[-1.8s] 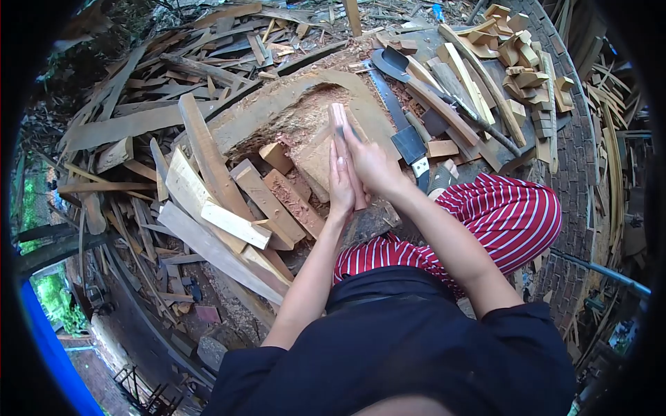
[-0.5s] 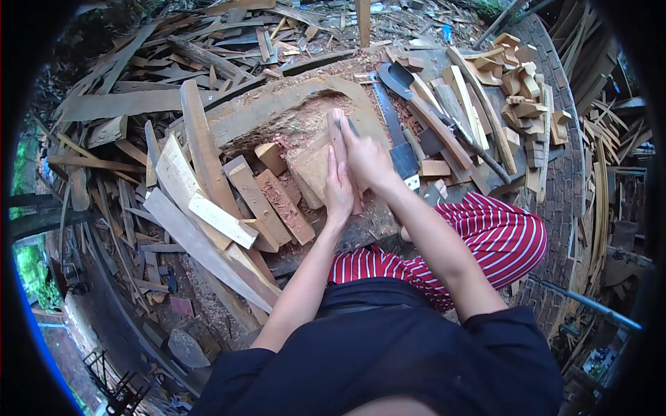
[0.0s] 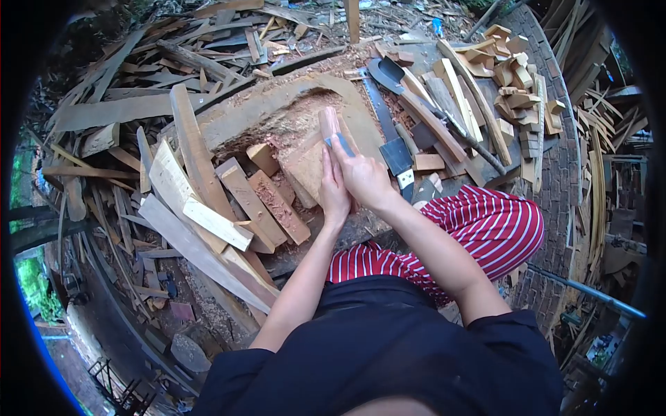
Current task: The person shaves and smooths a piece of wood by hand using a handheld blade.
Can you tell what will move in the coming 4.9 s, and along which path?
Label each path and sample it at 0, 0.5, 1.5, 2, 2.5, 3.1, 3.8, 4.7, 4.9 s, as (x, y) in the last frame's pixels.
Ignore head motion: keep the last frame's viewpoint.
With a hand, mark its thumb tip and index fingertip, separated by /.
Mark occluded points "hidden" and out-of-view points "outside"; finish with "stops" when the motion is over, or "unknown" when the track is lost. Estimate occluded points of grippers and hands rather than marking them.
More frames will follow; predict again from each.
carving knife with long dark handle: (342, 145) (342, 115) (344, 149) (343, 147) (338, 114) (336, 134) (335, 137) (331, 110) (332, 116)
left hand: (339, 160)/(322, 143) (338, 163)/(325, 147) (324, 165)/(324, 149) (326, 159)/(322, 146) (325, 157)/(321, 144) stops
right hand: (341, 158)/(335, 124) (332, 129)/(332, 104) (346, 166)/(340, 139) (342, 160)/(338, 133) (336, 129)/(332, 109) (335, 146)/(329, 124) (334, 149)/(329, 127) (328, 125)/(323, 101) (329, 132)/(324, 106)

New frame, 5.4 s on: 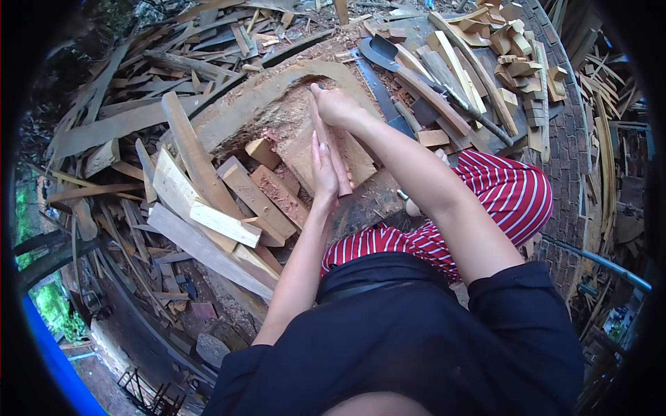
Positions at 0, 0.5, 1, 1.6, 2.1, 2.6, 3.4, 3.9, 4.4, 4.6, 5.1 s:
carving knife with long dark handle: (323, 88) (332, 107) (339, 107) (336, 108) (336, 110) (332, 106) (330, 104) (328, 106) (336, 111) (335, 110) (333, 99)
left hand: (323, 144)/(315, 133) (318, 149)/(335, 149) (329, 146)/(320, 132) (323, 145)/(315, 131) (322, 146)/(319, 134) (319, 143)/(322, 133) (318, 144)/(327, 139) (319, 139)/(315, 130) (327, 133)/(315, 120) stops
right hand: (318, 97)/(313, 80) (336, 112)/(328, 94) (337, 124)/(331, 99) (335, 129)/(328, 106) (335, 126)/(325, 99) (332, 124)/(325, 104) (328, 115)/(322, 97) (327, 120)/(318, 101) (334, 129)/(326, 104) (333, 124)/(325, 102) (331, 114)/(325, 93)

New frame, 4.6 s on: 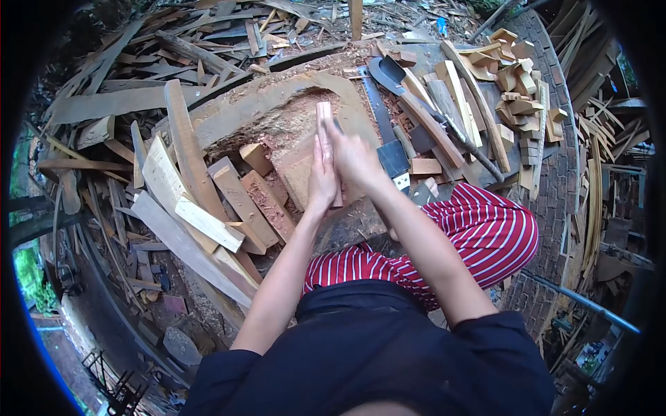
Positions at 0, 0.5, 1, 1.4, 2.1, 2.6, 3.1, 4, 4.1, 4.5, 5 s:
carving knife with long dark handle: (336, 127) (336, 116) (336, 128) (335, 115) (330, 146) (330, 122) (334, 111) (330, 127) stops
left hand: (327, 152)/(316, 136) (325, 152)/(316, 138) (326, 149)/(316, 135) (324, 149)/(315, 136) (309, 154)/(323, 144) (309, 156)/(330, 158) (307, 162)/(327, 169) (313, 150)/(333, 157) (311, 145)/(332, 150) (308, 143)/(329, 151) (310, 152)/(330, 160)
right hand: (332, 142)/(328, 117) (331, 131)/(329, 108) (333, 145)/(327, 115) (331, 134)/(327, 108) (326, 161)/(322, 136) (329, 135)/(325, 116) (337, 115)/(336, 101) (329, 145)/(327, 117) (324, 143)/(324, 114) (323, 139)/(320, 115) (329, 138)/(325, 117)

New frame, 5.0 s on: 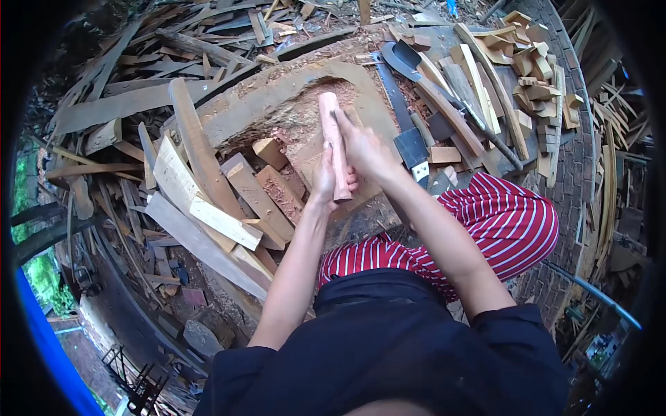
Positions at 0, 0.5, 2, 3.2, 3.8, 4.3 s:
pinkish carved wooden handle piece: (335, 146) (335, 146) (327, 138) (346, 161) stops
carving knife with long dark handle: (342, 118) (343, 107) (339, 137) (347, 120) (348, 113) (346, 108)
left hand: (327, 146)/(348, 154) (326, 144)/(347, 154) (318, 132)/(340, 144) (336, 157)/(353, 166) (341, 157)/(354, 166) (344, 158)/(356, 169)
right hand: (346, 131)/(340, 108) (348, 132)/(342, 102) (344, 153)/(331, 122) (355, 133)/(354, 109) (356, 130)/(354, 110) (355, 126)/(353, 106)

